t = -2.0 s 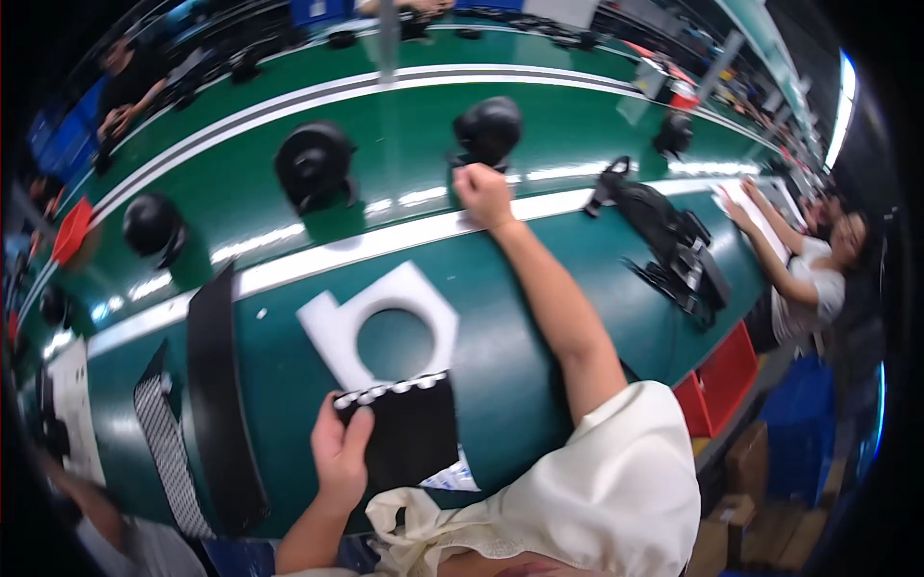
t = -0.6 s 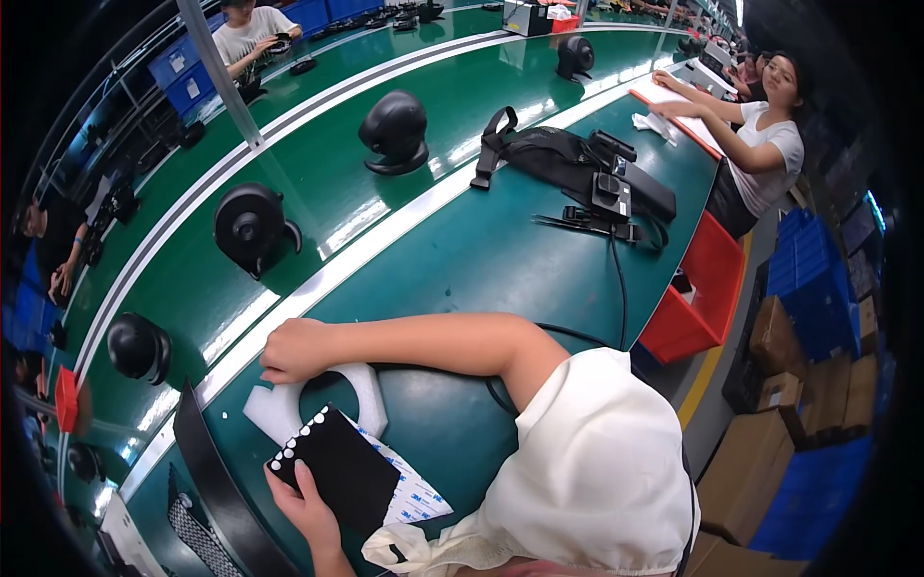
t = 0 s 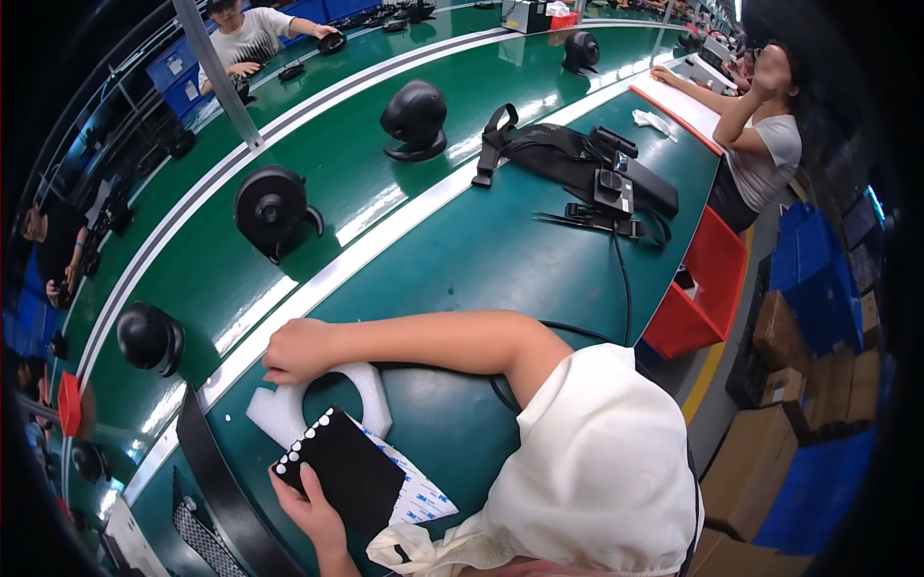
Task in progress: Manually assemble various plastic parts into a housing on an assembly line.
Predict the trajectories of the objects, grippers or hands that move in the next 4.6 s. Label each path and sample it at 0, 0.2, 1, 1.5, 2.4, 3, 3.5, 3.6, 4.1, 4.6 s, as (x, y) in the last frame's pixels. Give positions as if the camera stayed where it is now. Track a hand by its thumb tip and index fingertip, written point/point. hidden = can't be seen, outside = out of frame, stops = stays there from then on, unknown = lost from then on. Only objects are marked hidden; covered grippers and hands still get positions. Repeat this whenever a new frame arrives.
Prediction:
black round plastic housing with stand: (149, 339) (149, 339) (149, 339) (149, 339) (149, 339) (149, 339) (204, 300) (229, 355) (295, 414) (295, 414)
black sheet of adhesive pads: (346, 470) (343, 473) (354, 467) (346, 468) (346, 467) (350, 471) (346, 515) (344, 505) (387, 493) (323, 485)
left hand: (303, 466)/(296, 456) (303, 465)/(294, 457) (325, 461)/(312, 456) (309, 467)/(299, 461) (307, 463)/(296, 454) (320, 471)/(306, 467) (305, 514)/(302, 491) (299, 501)/(297, 475) (354, 498)/(345, 491) (298, 503)/(287, 498)
right hand: (275, 378)/(290, 368) (274, 380)/(288, 368) (282, 374)/(299, 363) (278, 379)/(292, 368) (279, 378)/(291, 363) (188, 281)/(193, 221) (217, 228)/(215, 253) (233, 273)/(227, 305) (267, 323)/(295, 316) (310, 456)/(264, 387)

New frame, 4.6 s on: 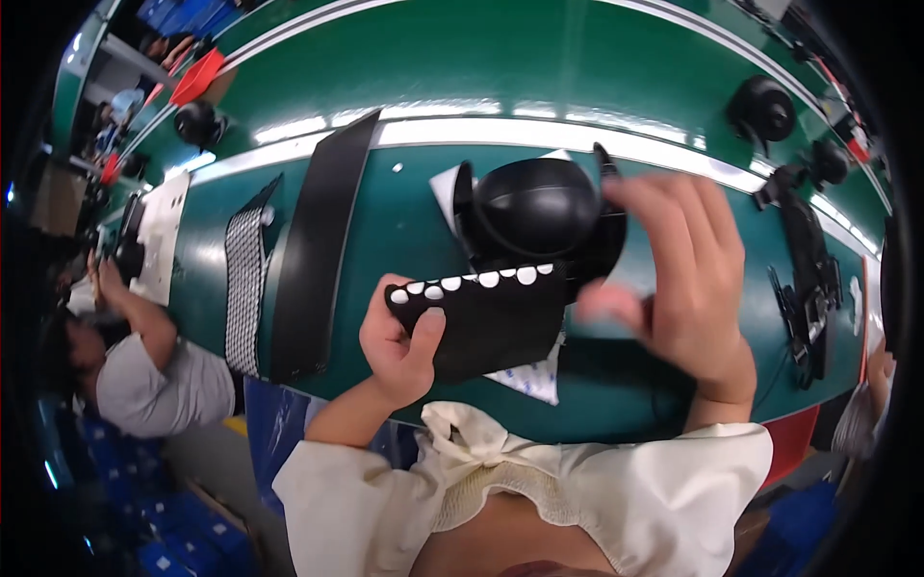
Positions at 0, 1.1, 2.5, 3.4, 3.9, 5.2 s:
black round plastic housing with stand: (539, 219) (539, 219) (498, 235) (538, 233) (544, 228) (542, 226)
black sheet of adhesive pads: (484, 317) (480, 335) (514, 338) (521, 336) (511, 342) (505, 338)
small round black rubber pad: hidden hidden (498, 156) (458, 114) hidden hidden
left hand: (435, 312)/(423, 297) (486, 329)/(475, 311) (506, 342)/(513, 312) (507, 341)/(515, 314) (491, 345)/(507, 316) (488, 339)/(499, 310)
right hand: (572, 292)/(616, 184) (560, 321)/(530, 302) (495, 195)/(491, 134) (492, 159)/(480, 115) (634, 179)/(627, 180) (649, 153)/(606, 173)

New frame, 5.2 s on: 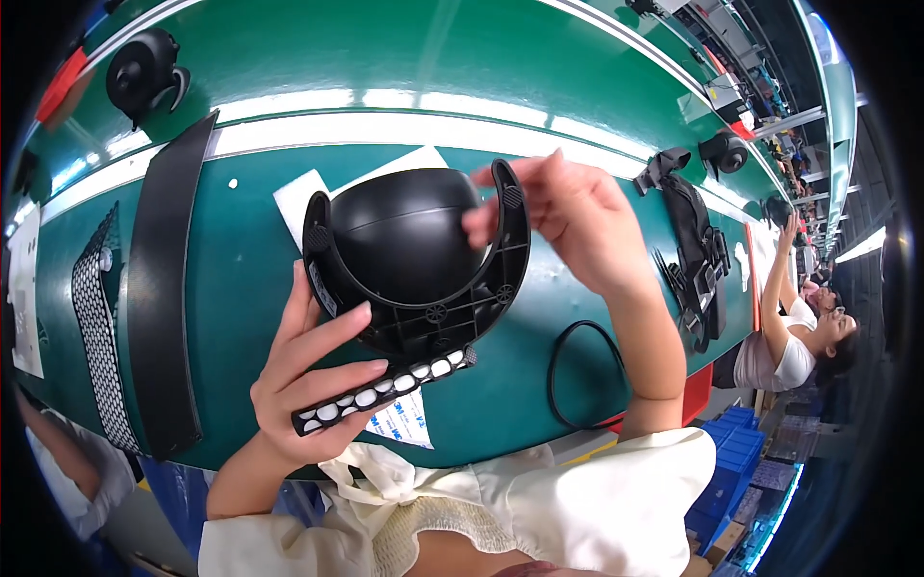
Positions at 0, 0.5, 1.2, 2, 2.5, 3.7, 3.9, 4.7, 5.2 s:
black round plastic housing with stand: (414, 257) (411, 253) (411, 253) (392, 254) (380, 260) (404, 264) (408, 261) (413, 258) (416, 254)
black sheet of adhesive pads: (387, 392) (374, 393) (379, 402) (441, 412) (441, 421) (435, 409) (437, 410) (426, 402) (422, 400)
small round black rubber pad: hidden hidden (408, 368) hidden hidden (387, 316) stops
left hand: (367, 392)/(373, 364) (380, 400)/(358, 371) (383, 396)/(362, 381) (437, 440)/(439, 411) (430, 449)/(439, 423) (423, 444)/(436, 415) (423, 445)/(436, 414) (407, 432)/(421, 397) (397, 429)/(412, 391)
right hand: (556, 156)/(493, 177) (423, 396)/(408, 344) (423, 405)/(422, 385) (414, 321)/(404, 264) (425, 332)/(383, 310) (488, 288)/(484, 289) (487, 282)/(485, 283) (472, 333)/(474, 307) (480, 301)/(448, 290)

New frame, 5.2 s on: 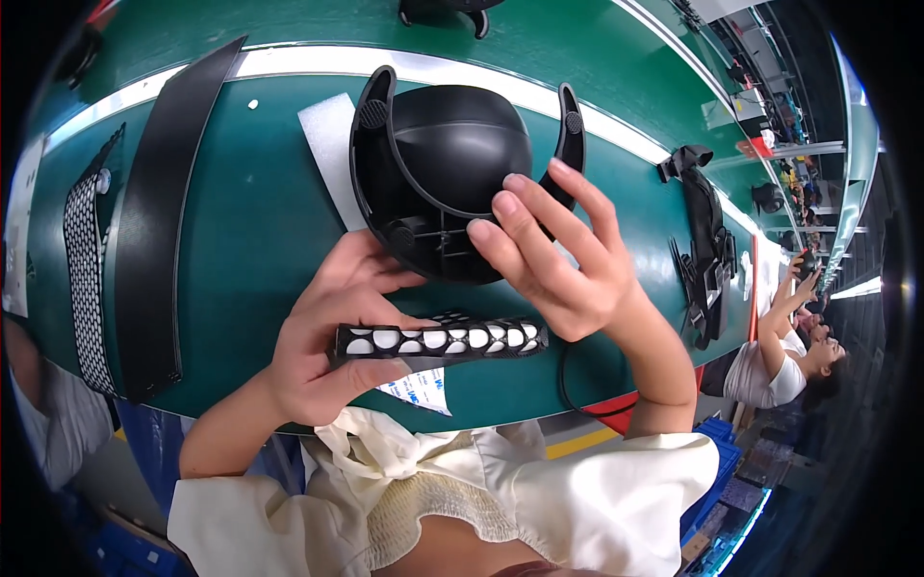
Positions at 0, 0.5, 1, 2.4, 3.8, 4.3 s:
black sheet of adhesive pads: (442, 340) (428, 318) (430, 350) (466, 365) (461, 364) (467, 358)
small round black rubber pad: hidden hidden hidden (515, 205) (489, 294) (599, 242)
left hand: (408, 374)/(432, 329) (399, 337)/(391, 289) (395, 339)/(386, 318) (443, 397)/(451, 370) (433, 383)/(435, 361) (427, 384)/(434, 360)
right hand: (512, 243)/(485, 221) (521, 330)/(545, 261) (495, 342)/(504, 306) (517, 274)/(539, 203) (508, 299)/(507, 300) (594, 243)/(604, 230)

